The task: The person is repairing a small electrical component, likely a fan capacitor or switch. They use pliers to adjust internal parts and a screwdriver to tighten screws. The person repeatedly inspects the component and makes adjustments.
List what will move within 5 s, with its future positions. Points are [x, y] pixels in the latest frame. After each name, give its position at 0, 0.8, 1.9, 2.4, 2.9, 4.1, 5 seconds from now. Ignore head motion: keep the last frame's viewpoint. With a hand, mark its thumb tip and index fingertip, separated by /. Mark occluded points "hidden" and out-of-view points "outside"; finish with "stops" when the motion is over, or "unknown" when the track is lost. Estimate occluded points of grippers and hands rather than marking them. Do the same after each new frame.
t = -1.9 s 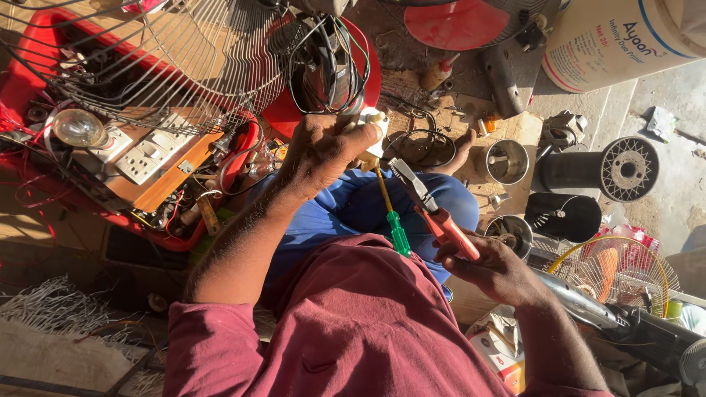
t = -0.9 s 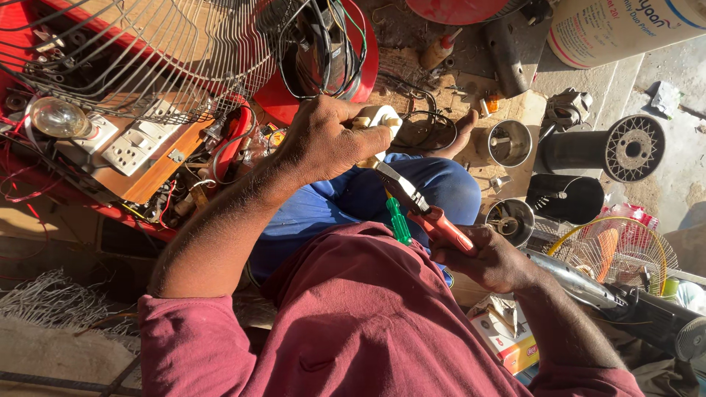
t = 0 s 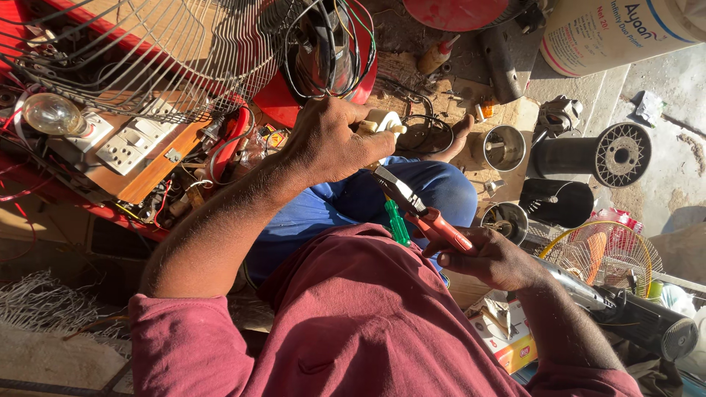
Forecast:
white plastic fan gearbox: [383, 130] [380, 146] [375, 147] [365, 132] [394, 109] [355, 130] [348, 132]
red-handled pliers: [422, 215] [429, 231] [424, 220] [405, 192] hidden [408, 193] [396, 218]
left hand: [387, 142]/[382, 128] [391, 157]/[376, 155] [377, 154]/[378, 149] [373, 147]/[373, 144] [399, 118]/[392, 110] [355, 118]/[360, 136] [355, 142]/[346, 137]
right hand: [440, 263]/[429, 253] [448, 273]/[436, 258] [447, 269]/[434, 251] [425, 220]/[412, 214] unknown

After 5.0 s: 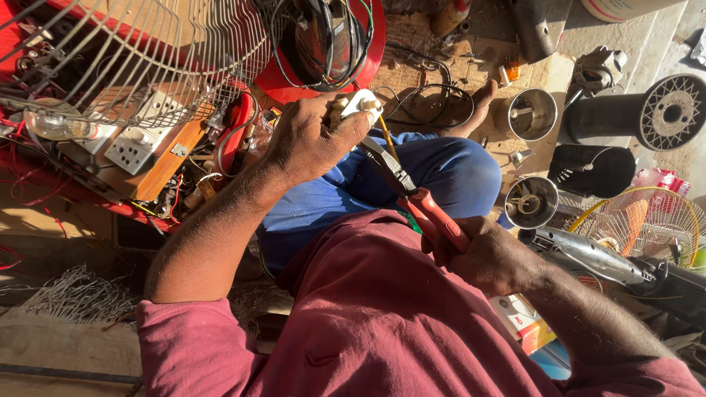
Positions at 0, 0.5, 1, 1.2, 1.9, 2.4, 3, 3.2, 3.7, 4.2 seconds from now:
white plastic fan gearbox: [357, 110] [358, 115] [356, 90] [370, 98] [383, 100] [383, 98] [379, 97] [380, 96] [377, 96] [383, 98]
red-handled pliers: [414, 197] [412, 193] [430, 170] [430, 161] [435, 159] [439, 159] [432, 160] [429, 161] [423, 159] [429, 158]
left hand: [366, 121]/[356, 116] [367, 122]/[350, 108] [362, 96]/[371, 97] [386, 111]/[380, 100] [407, 114]/[386, 95] [406, 115]/[385, 98] [403, 114]/[382, 96] [404, 113]/[387, 103] [399, 101]/[381, 97] [407, 109]/[391, 100]
right hand: [443, 262]/[434, 258] [443, 252]/[440, 246] [432, 248]/[421, 225] [426, 242]/[417, 219] [428, 234]/[423, 217] [439, 232]/[423, 216] [429, 230]/[427, 219] [423, 231]/[420, 225] [414, 223]/[408, 214] [423, 223]/[415, 212]

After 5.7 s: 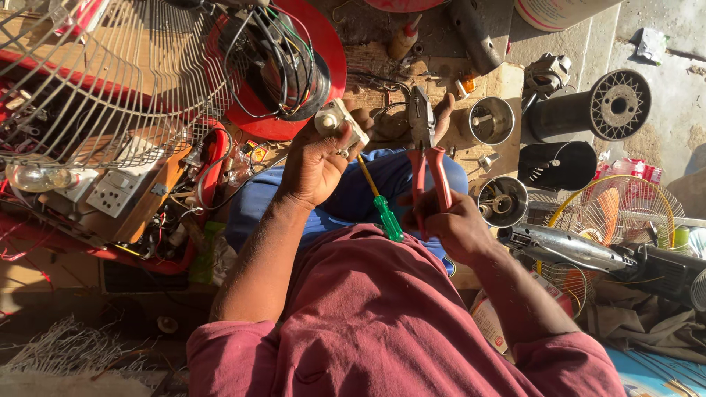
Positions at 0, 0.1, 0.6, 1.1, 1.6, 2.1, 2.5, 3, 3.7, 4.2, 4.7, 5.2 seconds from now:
white plastic fan gearbox: [341, 127] [345, 125] [348, 137] [365, 150] [365, 159] outside outside outside outside [265, 25] [226, 30] [219, 41]
red-handled pliers: [425, 152] [430, 158] [430, 194] [414, 214] stops
left hand: [342, 125]/[348, 108] [331, 118]/[353, 109] [316, 91]/[373, 133] [327, 97]/[378, 135] [332, 98]/[371, 140] [317, 151]/[298, 130] [288, 8]/outside [295, 14]/outside [331, 31]/outside [284, 64]/outside [237, 79]/outside [257, 94]/[248, 65]
right hand: [426, 231]/[414, 217] [438, 231]/[425, 213] [464, 242]/[450, 228] [455, 217]/[451, 204] [392, 189]/[369, 138] [386, 41]/outside [370, 21]/outside [357, 15]/outside [326, 32]/outside [326, 104]/[344, 61] [358, 158]/[360, 143] [459, 102]/[459, 92]

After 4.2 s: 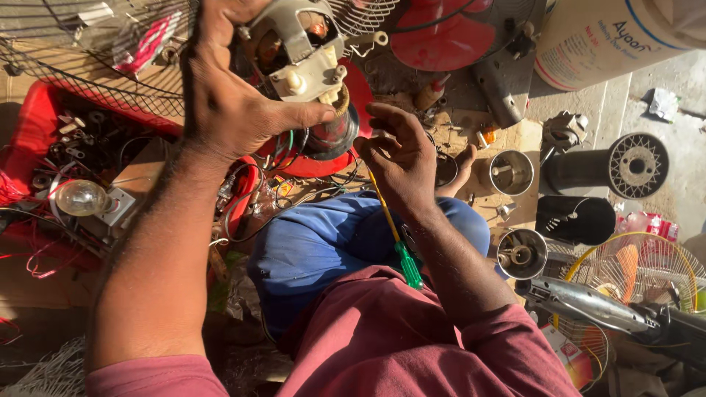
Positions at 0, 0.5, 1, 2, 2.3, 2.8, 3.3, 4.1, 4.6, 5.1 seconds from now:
white plastic fan gearbox: [310, 81] [274, 83] [267, 92] [327, 108] [322, 113] [324, 111] [325, 112] [286, 113] [302, 106] [313, 104]
left hand: [324, 115]/[265, 18] [277, 125]/[203, 24] [294, 139]/[291, 114] [349, 142]/[262, 52] [341, 148]/[266, 55] [349, 142]/[269, 47] [346, 140]/[272, 50] [307, 134]/[224, 56] [318, 123]/[238, 59] [333, 131]/[249, 56]
right hand: [354, 148]/[373, 110] [376, 197]/[379, 182] [478, 150]/[477, 140] [456, 129]/[454, 126] [428, 128]/[423, 118] [350, 110]/[347, 106] [351, 106]/[345, 96] [305, 87]/[299, 93] [311, 74]/[307, 89] [380, 107]/[373, 101]

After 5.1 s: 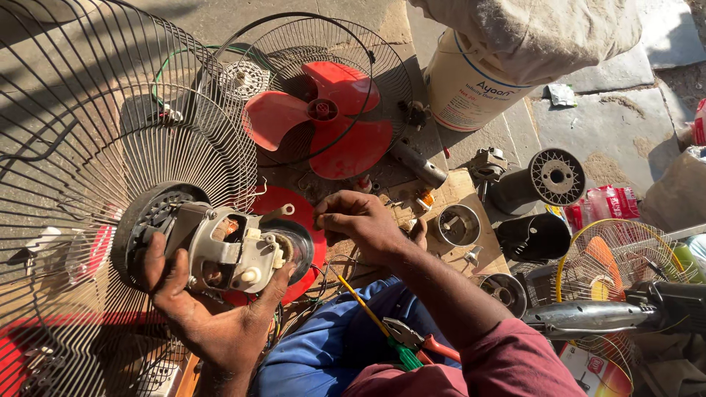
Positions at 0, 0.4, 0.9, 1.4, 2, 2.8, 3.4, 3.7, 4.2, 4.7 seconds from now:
white plastic fan gearbox: [258, 262] [258, 266] [278, 268] [288, 263] [285, 290] [329, 329] [319, 339] [322, 340] [332, 341] [328, 338]
small green screwdriver: hidden hidden hidden hidden hidden [351, 312] [347, 331] [348, 333] [346, 335] [342, 331]
left hand: [287, 271]/[186, 257] [286, 285]/[222, 244] [300, 302]/[246, 248] [321, 292]/[288, 253] [318, 312]/[291, 293] [338, 337]/[316, 310] [342, 336]/[315, 321] [346, 336]/[320, 320] [350, 333]/[324, 324] [349, 330]/[311, 321]
right hand: [325, 216]/[317, 211] [399, 203]/[390, 197] [395, 217]/[395, 205] [276, 320]/[273, 309] [291, 270]/[283, 271] [356, 331]/[341, 306] [360, 339]/[350, 323] [355, 340]/[345, 324] stops

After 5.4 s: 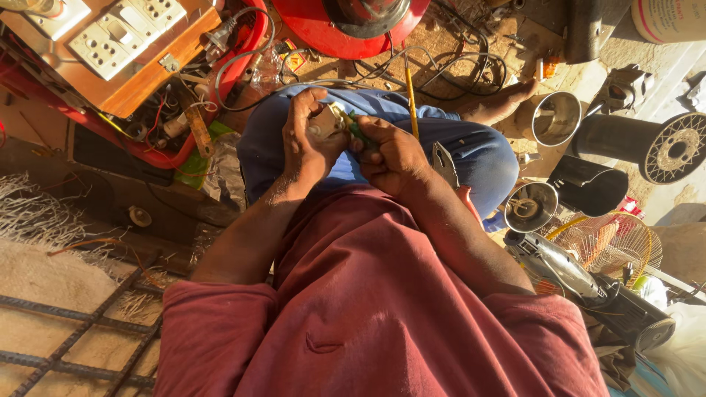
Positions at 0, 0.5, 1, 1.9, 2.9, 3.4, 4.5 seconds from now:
white plastic fan gearbox: [328, 122] [326, 120] [333, 123] [340, 120] [329, 98] [327, 108] [330, 113]
small green screwdriver: [354, 128] [351, 126] [360, 140] [361, 139] [378, 139] [368, 127] [359, 119]
left hand: [351, 130]/[324, 90] [346, 126]/[324, 89] [356, 131]/[328, 106] [362, 131]/[336, 106] [351, 107]/[327, 87] [342, 127]/[326, 104] [344, 125]/[334, 108]
right hand: [362, 122]/[358, 126] [357, 113]/[355, 113] [365, 114]/[359, 127] [369, 132]/[364, 141] [385, 157]/[392, 167] [377, 139]/[372, 116] [356, 131]/[352, 107]

